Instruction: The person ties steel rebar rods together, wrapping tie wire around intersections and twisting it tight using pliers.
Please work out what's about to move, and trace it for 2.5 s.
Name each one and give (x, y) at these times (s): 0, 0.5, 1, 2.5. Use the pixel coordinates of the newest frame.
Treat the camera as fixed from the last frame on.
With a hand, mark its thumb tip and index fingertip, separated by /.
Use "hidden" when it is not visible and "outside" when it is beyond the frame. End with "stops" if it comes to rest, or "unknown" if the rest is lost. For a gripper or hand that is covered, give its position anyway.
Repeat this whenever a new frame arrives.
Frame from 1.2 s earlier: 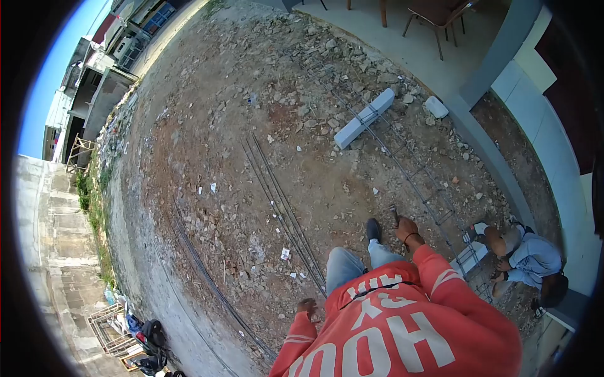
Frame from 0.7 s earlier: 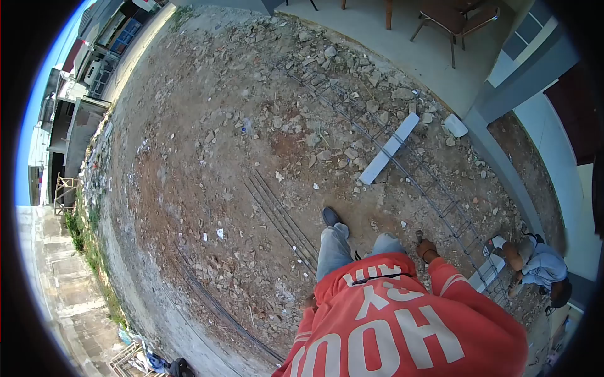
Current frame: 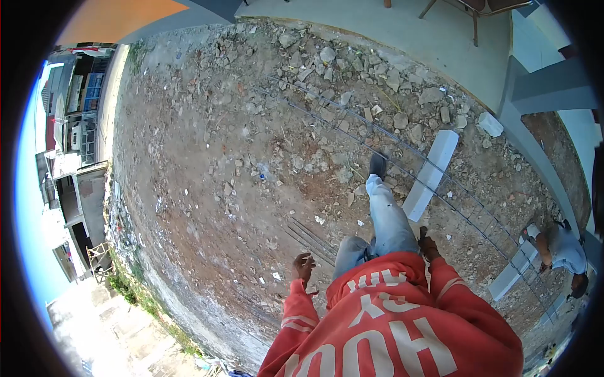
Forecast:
metal pliers: (424, 235) (406, 130) (339, 154) (274, 133)
left hand: (310, 257)/(310, 253) (278, 171)/(278, 169) (257, 106)/(257, 107) (282, 89)/(283, 90)
right hand: (415, 240)/(421, 241) (390, 130)/(396, 136) (333, 151)/(336, 154) (272, 132)/(274, 131)

